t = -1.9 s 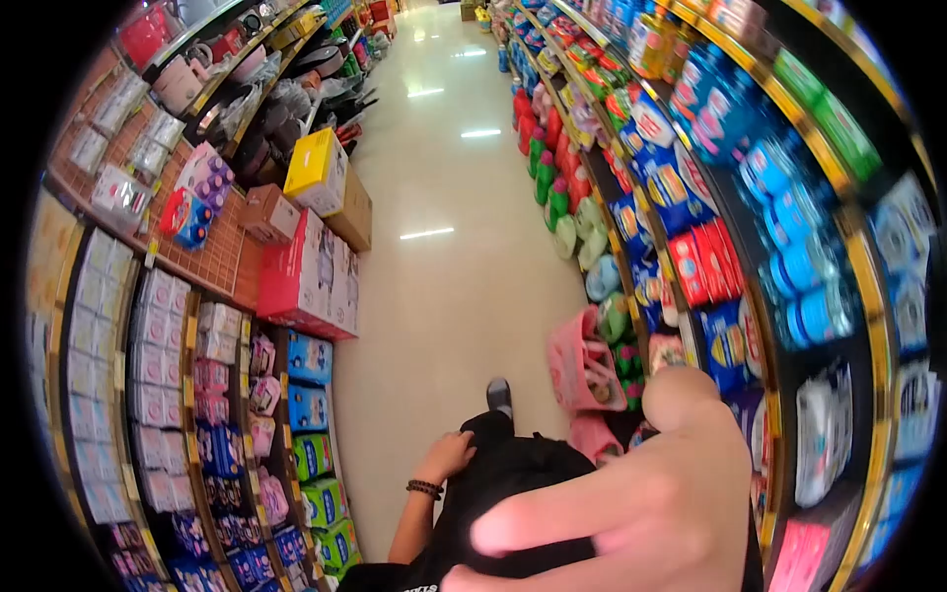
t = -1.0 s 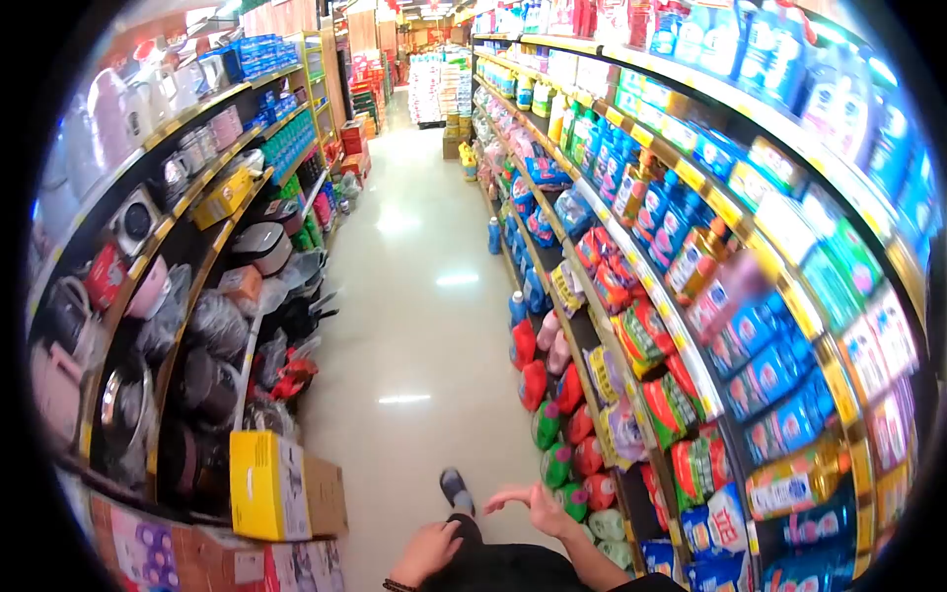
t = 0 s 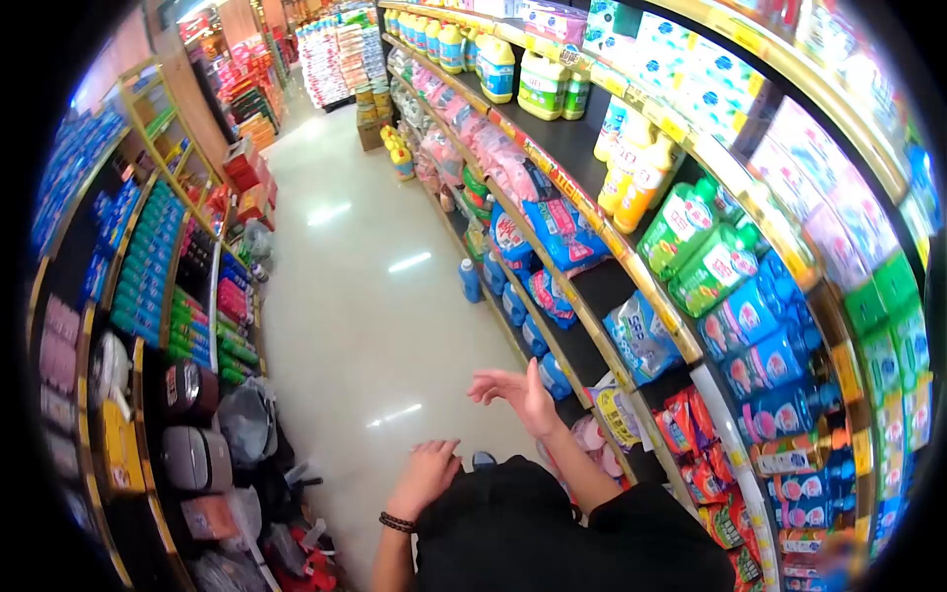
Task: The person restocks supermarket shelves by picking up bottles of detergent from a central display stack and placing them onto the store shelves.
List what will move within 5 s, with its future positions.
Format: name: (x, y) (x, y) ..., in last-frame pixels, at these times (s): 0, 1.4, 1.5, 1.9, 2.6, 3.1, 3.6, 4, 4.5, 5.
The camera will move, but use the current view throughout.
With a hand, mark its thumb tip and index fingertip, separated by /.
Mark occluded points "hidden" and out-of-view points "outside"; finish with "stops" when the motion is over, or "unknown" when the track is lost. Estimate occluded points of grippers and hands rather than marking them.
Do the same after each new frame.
yellow detergent bottle with red cap and blue label: hidden (589, 139) (581, 135) (463, 123) (340, 119) (308, 102) (298, 94) (303, 80) (306, 65) (311, 53)
left hand: (461, 461)/(458, 444) (585, 137)/(589, 127) (564, 135)/(570, 118) (452, 132)/(461, 111) (340, 132)/(342, 122) (308, 114)/(307, 113) (297, 99)/(298, 97) (301, 85)/(305, 84) (306, 71)/(306, 71) (310, 57)/(311, 55)
right hand: (526, 365)/(474, 377) (573, 142)/(597, 143) (551, 134)/(581, 134) (437, 114)/(457, 101) (328, 115)/(327, 108) (300, 97)/(298, 94) (289, 91)/(292, 90) (296, 78)/(300, 77) (301, 60)/(303, 59) (306, 52)/(308, 50)

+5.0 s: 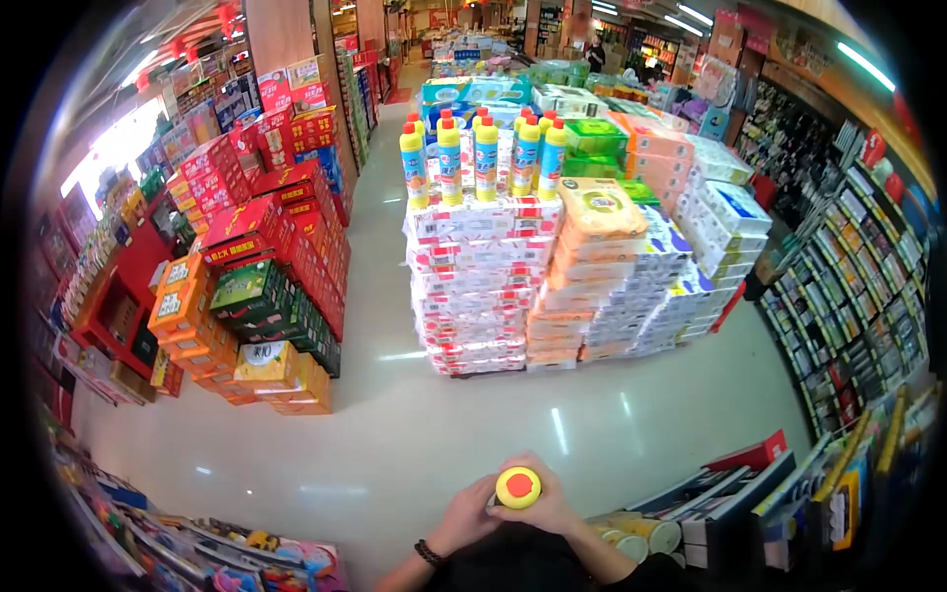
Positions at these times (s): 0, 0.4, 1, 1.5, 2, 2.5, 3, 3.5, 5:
yellow detergent bottle with red cap and blue label: (516, 488) (438, 329) (343, 227) (367, 181) (426, 157) (450, 174) (455, 170) hidden hidden
left hand: (508, 510)/(506, 478) (443, 356)/(436, 337) (355, 230)/(349, 223) (370, 184)/(372, 174) (421, 162)/(431, 155) (439, 174)/(455, 166) (435, 172)/(445, 168) (327, 248)/(328, 252) outside
right hand: (490, 512)/(501, 471) (433, 330)/(430, 289) (355, 223)/(361, 210) (366, 179)/(380, 170) (417, 162)/(434, 158) (435, 171)/(445, 173) (379, 192)/(385, 191) (319, 245)/(323, 250) outside

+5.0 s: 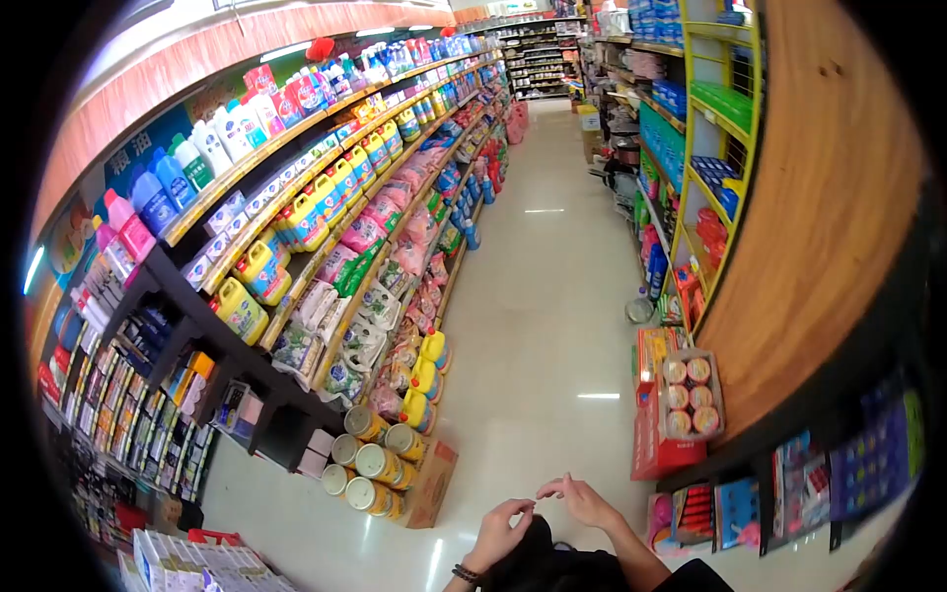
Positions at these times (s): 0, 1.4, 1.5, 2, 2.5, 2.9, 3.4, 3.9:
yellow detergent bottle with red cap and blue label: hidden hidden hidden (430, 107) (430, 107) (430, 107) (431, 106) (472, 112)
left hand: (531, 513)/(532, 504) (518, 178)/(518, 180) (514, 172)/(513, 174) (497, 129)/(497, 129) (458, 120)/(455, 120) (437, 107)/(429, 106) (436, 107)/(429, 107) (470, 107)/(466, 110)
right hand: (562, 477)/(541, 497) (523, 166)/(519, 173) (518, 161)/(517, 169) (507, 134)/(505, 138) (479, 119)/(477, 122) (457, 113)/(453, 114) (445, 112)/(439, 113) (473, 116)/(467, 118)

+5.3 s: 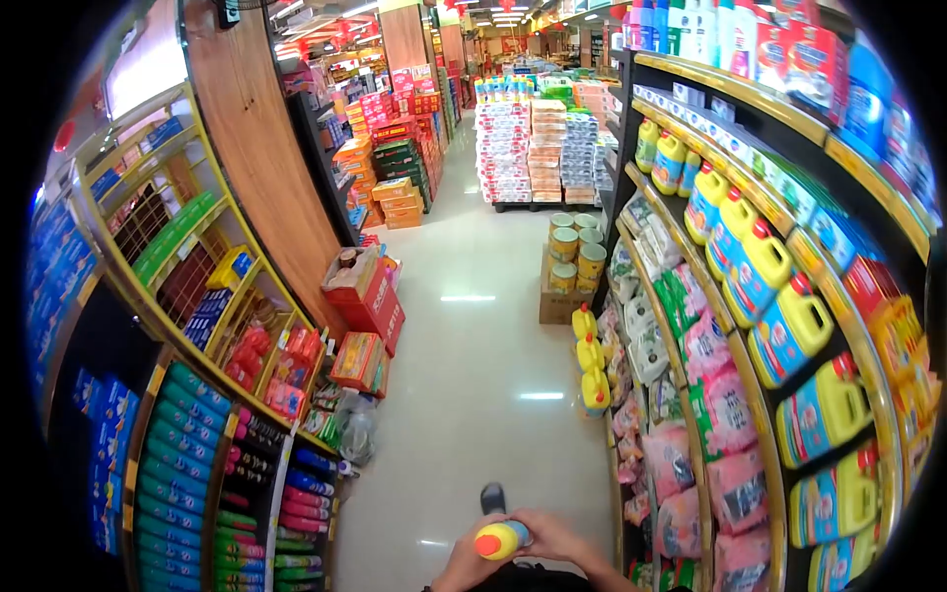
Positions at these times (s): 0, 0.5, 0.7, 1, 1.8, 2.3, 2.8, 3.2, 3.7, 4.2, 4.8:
yellow detergent bottle with red cap and blue label: (502, 540) (501, 304) (505, 255) (499, 201) (460, 134) (443, 123) (443, 110) (458, 100) (487, 84) stops
left hand: (524, 552)/(507, 517) (505, 317)/(504, 291) (507, 266)/(508, 245) (502, 210)/(500, 198) (464, 140)/(461, 135) (449, 130)/(444, 127) (444, 117)/(440, 116) (456, 109)/(458, 106) (487, 94)/(489, 93) stops
right hand: (509, 555)/(503, 520) (502, 336)/(503, 313) (504, 286)/(505, 269) (500, 228)/(498, 216) (464, 154)/(462, 148) (448, 139)/(444, 134) (440, 122)/(443, 121) (456, 111)/(461, 108) (480, 98)/(489, 96) (487, 100)/(491, 99) (480, 104)/(482, 103)

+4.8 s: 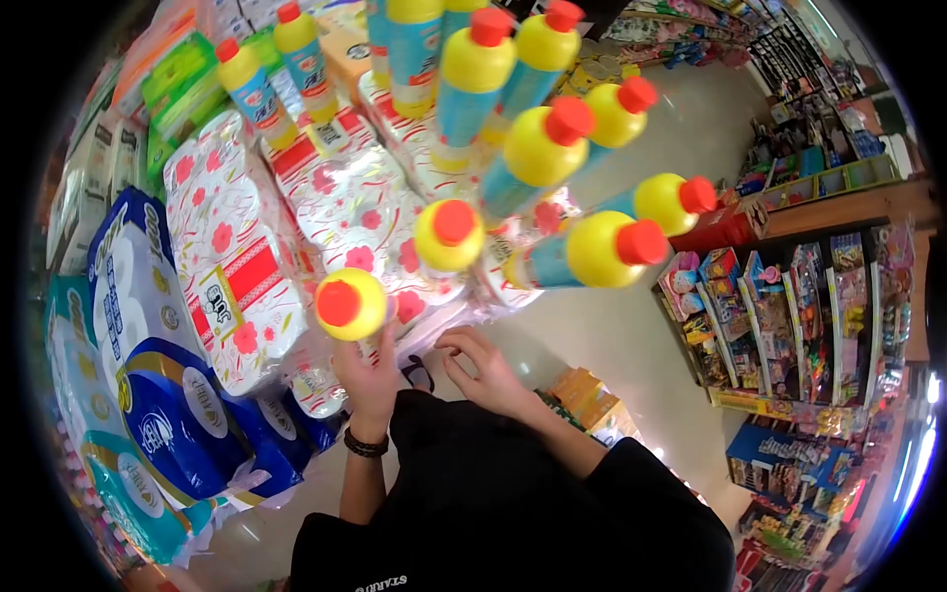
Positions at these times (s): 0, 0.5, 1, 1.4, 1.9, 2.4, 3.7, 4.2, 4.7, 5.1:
yellow detergent bottle with red cap and blue label: (351, 305) (423, 315) hidden hidden hidden hidden hidden hidden hidden hidden
yellow detergent bottle with red cap and blue label: (587, 255) (587, 255) (587, 255) (597, 184) (707, 108) (751, 116) (770, 73) (771, 64) (761, 47) (749, 26)
left hand: (386, 329)/(365, 313) (585, 355)/(578, 333) (630, 244)/(613, 245) (634, 175)/(623, 164) (694, 134)/(688, 117) (726, 127)/(723, 117) (755, 77)/(755, 75) (760, 69)/(763, 68) (754, 54)/(752, 52) (748, 33)/(746, 30)
right hand: (446, 361)/(441, 345) (615, 330)/(612, 320) (613, 247)/(599, 201) (608, 248)/(595, 200) (710, 131)/(699, 113) (746, 112)/(747, 110) (764, 70)/(766, 72) (766, 62)/(768, 64) (758, 47)/(758, 46) (747, 32)/(746, 30)

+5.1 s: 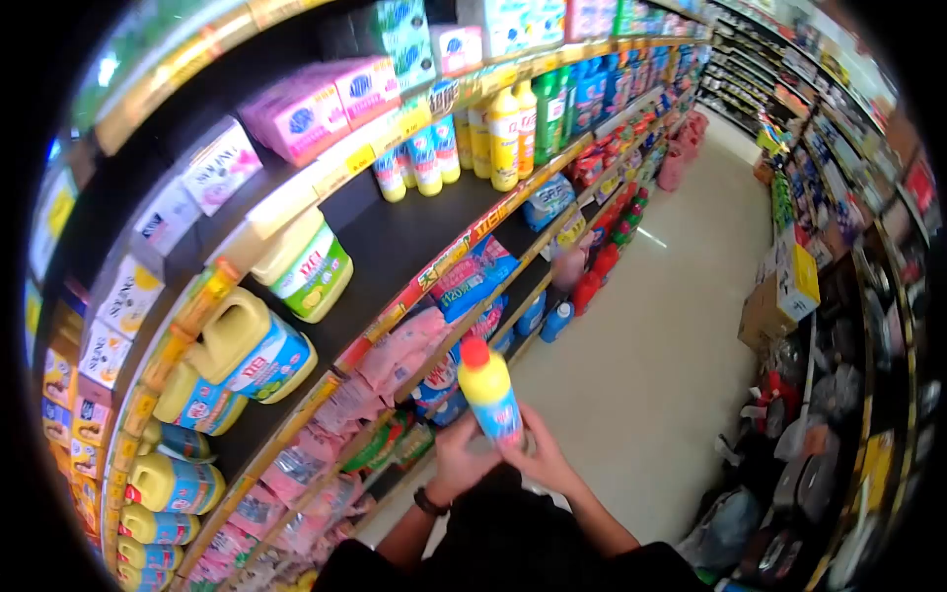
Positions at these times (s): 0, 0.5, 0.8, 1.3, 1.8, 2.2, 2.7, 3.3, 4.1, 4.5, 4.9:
yellow detergent bottle with red cap and blue label: (490, 395) (482, 170) (476, 145) (480, 145) (477, 147) (467, 149) hidden hidden hidden hidden hidden
left hand: (511, 444)/(496, 416) (502, 232)/(477, 209) (486, 189)/(460, 168) (471, 182)/(457, 171) (467, 174)/(457, 170) (496, 333)/(472, 322) (487, 569)/(470, 578) outside unknown
right hand: (497, 442)/(510, 396) (501, 223)/(499, 199) (489, 185)/(489, 154) (496, 190)/(492, 156) (483, 196)/(477, 167) (489, 241)/(476, 224) (465, 552)/(460, 554) outside unknown

